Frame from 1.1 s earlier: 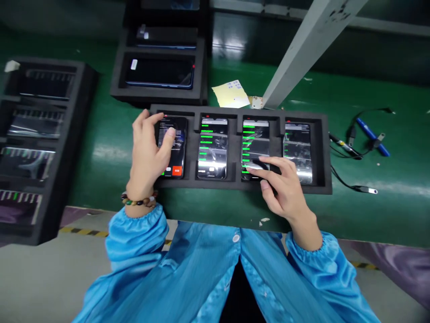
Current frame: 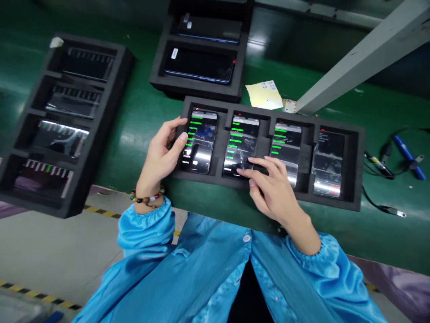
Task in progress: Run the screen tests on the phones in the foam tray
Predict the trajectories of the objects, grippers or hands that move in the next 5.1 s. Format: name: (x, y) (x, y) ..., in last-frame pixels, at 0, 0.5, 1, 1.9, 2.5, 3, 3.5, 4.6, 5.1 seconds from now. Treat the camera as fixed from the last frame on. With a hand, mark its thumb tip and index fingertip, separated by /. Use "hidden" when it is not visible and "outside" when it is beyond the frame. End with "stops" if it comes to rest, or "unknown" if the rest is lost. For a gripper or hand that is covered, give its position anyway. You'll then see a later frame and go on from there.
left hand: (190, 135)/(189, 120) (188, 148)/(185, 122) (182, 135)/(181, 119) (192, 130)/(182, 107) (168, 124)/(163, 99) (169, 129)/(171, 121) (185, 125)/(181, 115) (184, 93)/(150, 52) (183, 86)/(165, 64)
right hand: (254, 181)/(237, 173) (270, 180)/(255, 168) (372, 170)/(376, 152) (374, 165)/(361, 160) (381, 178)/(366, 173) (361, 177)/(353, 171) (360, 167)/(358, 158) (359, 162)/(356, 156) (361, 163)/(358, 156)

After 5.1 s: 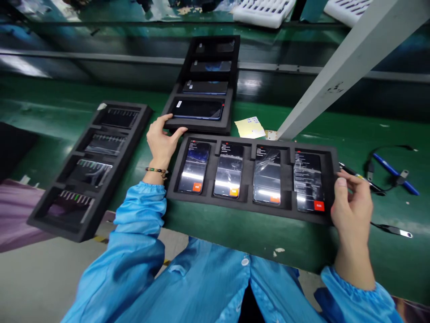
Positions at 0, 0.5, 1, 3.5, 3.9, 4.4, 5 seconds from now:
black smartphone: (310, 182) (310, 182) (310, 182) (319, 177) (313, 179) stops
left hand: (185, 128)/(173, 115) (191, 130)/(177, 118) (175, 142)/(164, 136) (191, 153)/(180, 142) (191, 153)/(183, 142) (189, 152)/(191, 148) (199, 160)/(200, 152)
right hand: (339, 181)/(338, 174) (339, 180)/(338, 174) (348, 183)/(344, 172) (362, 134)/(322, 151) (367, 171)/(344, 155) (341, 187)/(321, 173) (332, 197)/(312, 183)

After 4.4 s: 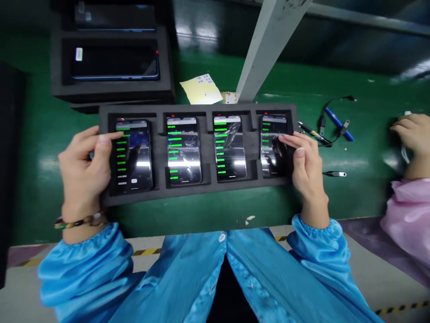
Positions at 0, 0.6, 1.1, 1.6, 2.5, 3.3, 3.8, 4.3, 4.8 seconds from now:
left hand: (111, 139)/(118, 132) (130, 148)/(130, 135) (167, 158)/(178, 152) (125, 157)/(137, 138) (102, 161)/(99, 143) (114, 171)/(100, 145) (112, 161)/(105, 140) (157, 150)/(139, 125) (153, 137)/(139, 122)
right hand: (299, 148)/(281, 137) (291, 162)/(273, 150) (257, 158)/(245, 145) (279, 164)/(265, 154) (198, 180)/(185, 170) (198, 188)/(183, 178) (297, 152)/(294, 141) (258, 147)/(286, 128) (266, 148)/(293, 124)

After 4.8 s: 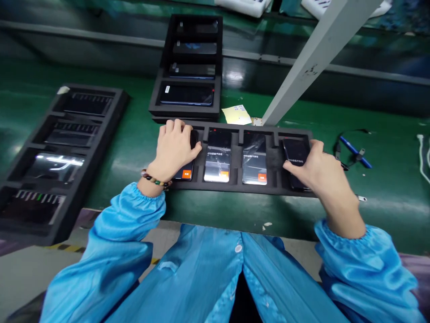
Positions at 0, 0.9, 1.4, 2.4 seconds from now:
black smartphone: (186, 156) (181, 158) (176, 160) (200, 166)
black smartphone: (218, 156) (218, 156) (218, 156) (221, 169)
black smartphone: (255, 158) (256, 158) (255, 164) (266, 167)
left hand: (199, 142)/(192, 131) (195, 136)/(194, 132) (196, 134)/(191, 138) (232, 126)/(225, 112)
right hand: (286, 161)/(310, 144) (248, 159)/(265, 141) (229, 159)/(244, 146) (243, 151)/(242, 144)

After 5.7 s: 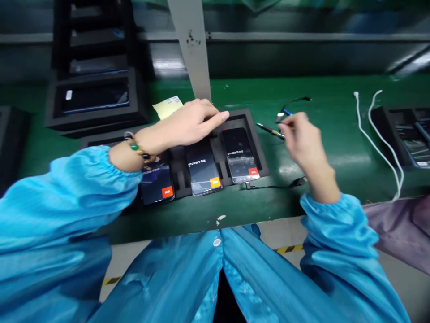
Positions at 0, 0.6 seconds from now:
short black USB adapter cable: (284, 117) (225, 206)
left hand: (230, 116)/(216, 133) (209, 133)/(205, 133)
right hand: (279, 126)/(281, 126) (221, 213)/(210, 212)

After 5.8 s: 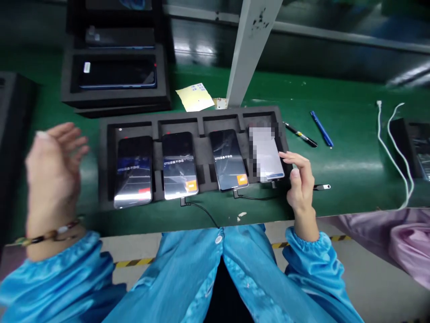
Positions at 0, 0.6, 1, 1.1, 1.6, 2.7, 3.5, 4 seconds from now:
short black USB adapter cable: (286, 187) (286, 187) (286, 187) (286, 187) (288, 191) (288, 192) (290, 191) (276, 230)
left hand: (43, 135)/(84, 128) (76, 130)/(102, 119) (73, 129)/(105, 120) stops
right hand: (294, 171)/(283, 162) (287, 176)/(280, 162) (288, 176)/(283, 161) (287, 175)/(282, 160) (265, 190)/(274, 189) (272, 186)/(276, 188) (276, 183)/(279, 187) (272, 220)/(268, 207)

